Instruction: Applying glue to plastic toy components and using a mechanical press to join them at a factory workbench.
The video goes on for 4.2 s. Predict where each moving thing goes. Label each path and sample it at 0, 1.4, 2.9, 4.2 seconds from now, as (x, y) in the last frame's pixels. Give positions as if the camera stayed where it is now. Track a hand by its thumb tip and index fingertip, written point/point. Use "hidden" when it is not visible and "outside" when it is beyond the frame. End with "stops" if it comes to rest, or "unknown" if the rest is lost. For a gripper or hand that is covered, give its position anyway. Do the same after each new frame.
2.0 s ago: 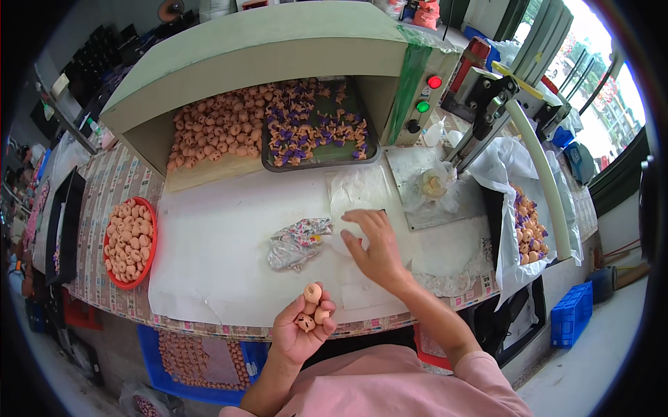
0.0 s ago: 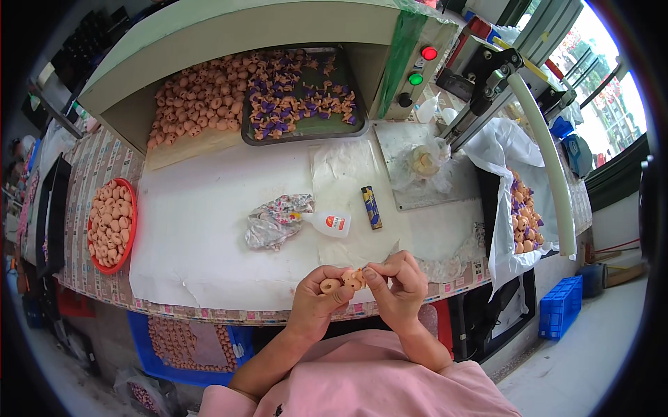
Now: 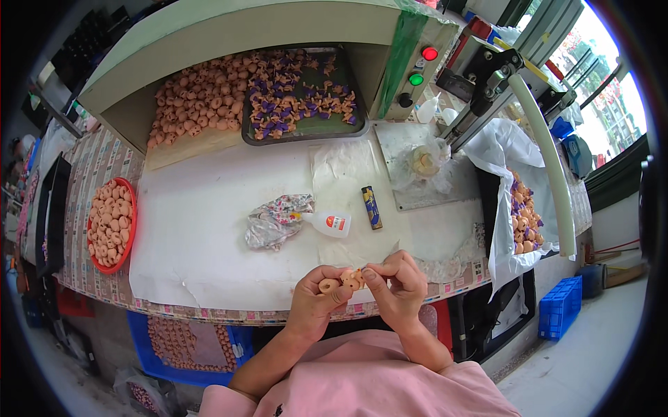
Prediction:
long white press lever: (549, 154) (564, 67) (553, 158) (553, 158)
peach plastic doll head: (352, 279) (347, 288) (441, 164) hidden
purple and peach doll body: (361, 273) (350, 276) (441, 152) hidden
assembled purple and peach doll: hidden (461, 166) (578, 253) hidden
left hand: (349, 290)/(347, 274) (341, 293)/(344, 274) (454, 166)/(443, 160) (387, 187)/(388, 170)
right hand: (367, 270)/(372, 268) (580, 71)/(582, 50) (538, 231)/(542, 222) (489, 235)/(499, 208)

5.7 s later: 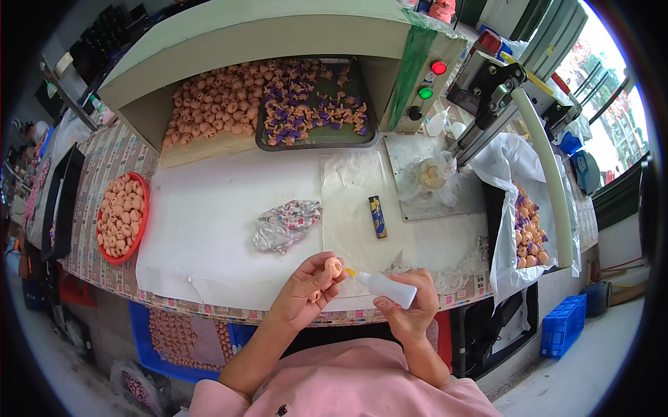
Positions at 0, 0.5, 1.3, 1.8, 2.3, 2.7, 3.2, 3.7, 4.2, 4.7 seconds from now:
white glue bottle with yellow nozzle: (389, 289) (383, 286) (387, 295) (391, 295) (390, 293) (362, 253) (341, 225) stops
peach plastic doll head: (333, 268) (334, 266) (337, 267) (337, 269) (338, 269) (331, 273) (303, 280) (292, 285) (311, 279) (341, 291)
purple and peach doll body: hidden hidden hidden hidden hidden hidden hidden hidden (348, 235) (356, 289)
left hand: (327, 273)/(330, 255) (327, 271)/(330, 255) (333, 278)/(327, 259) (335, 281)/(328, 260) (334, 280)/(329, 260) (325, 280)/(326, 261) (295, 291)/(296, 266) (285, 297)/(285, 274) (303, 289)/(305, 266) (335, 299)/(338, 278)
right hand: (370, 299)/(393, 277) (364, 295)/(385, 275) (371, 303)/(392, 283) (375, 303)/(396, 284) (376, 300)/(397, 281) (355, 260)/(368, 244) (353, 156)/(350, 139) (330, 126)/(328, 118) (356, 240)/(348, 222) (359, 296)/(358, 283)

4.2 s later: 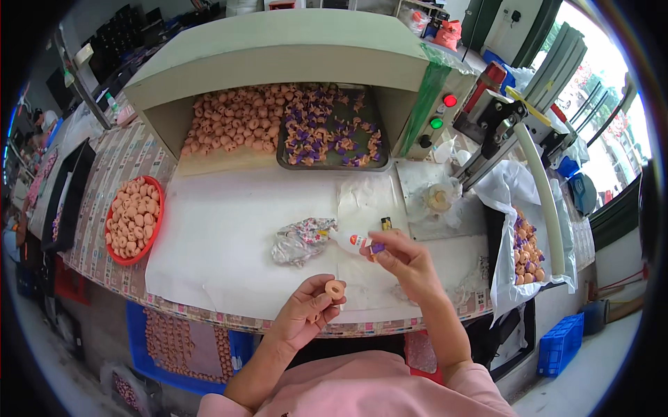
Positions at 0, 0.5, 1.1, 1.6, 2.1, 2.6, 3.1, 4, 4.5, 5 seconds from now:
white glue bottle with yellow nozzle: (353, 241) (353, 241) (353, 241) (353, 241) (353, 241) (353, 241) (353, 241) (353, 241) (352, 254) (403, 292)
long white press lever: (546, 190) (546, 190) (546, 190) (574, 93) (545, 195) stops
peach plastic doll head: (335, 289) (362, 300) (374, 302) (380, 302) (364, 290) (425, 220) (458, 206) hidden hidden hidden
purple and peach doll body: (372, 249) (376, 298) (385, 297) (383, 290) (353, 281) (421, 208) (455, 199) hidden hidden hidden
peach plastic doll head: hidden hidden hidden hidden hidden hidden hidden (350, 285) (326, 286) (344, 286)
left hand: (328, 297)/(329, 277) (357, 306)/(358, 289) (372, 306)/(372, 296) (374, 303)/(377, 293) (356, 294)/(359, 280) (427, 225)/(424, 222) (454, 209)/(452, 199) (365, 258)/(372, 252) (311, 284)/(321, 276) (341, 292)/(345, 275)
right hand: (379, 253)/(371, 238) (378, 304)/(378, 292) (386, 308)/(389, 298) (564, 125)/(563, 104) (462, 207)/(468, 196) (541, 238)/(551, 232) (526, 227)/(529, 218) (522, 240)/(536, 216) (361, 264)/(365, 243) (392, 303)/(406, 286)

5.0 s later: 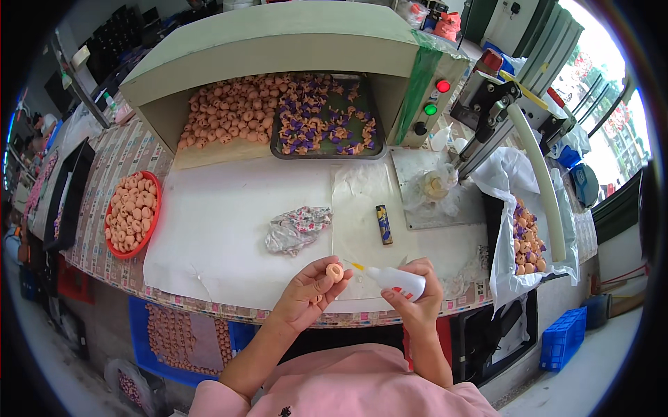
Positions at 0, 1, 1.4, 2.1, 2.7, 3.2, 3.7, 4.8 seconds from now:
white glue bottle with yellow nozzle: (398, 280) (388, 290) (390, 290) (391, 298) (393, 294) (369, 254) (334, 228) (334, 228)
peach plastic doll head: (334, 272) (343, 273) (343, 274) (342, 274) (341, 274) (333, 272) (291, 282) (339, 285)
left hand: (331, 277)/(336, 260) (338, 278)/(342, 262) (339, 279)/(343, 263) (341, 288)/(337, 268) (341, 287)/(337, 268) (325, 279)/(329, 261) (281, 286)/(290, 270) (335, 293)/(337, 274)
right hand: (382, 289)/(397, 272) (374, 298)/(392, 280) (377, 297)/(394, 280) (376, 306)/(395, 287) (380, 301)/(397, 285) (360, 262)/(373, 246) (343, 171)/(341, 159) (368, 288)/(355, 281)

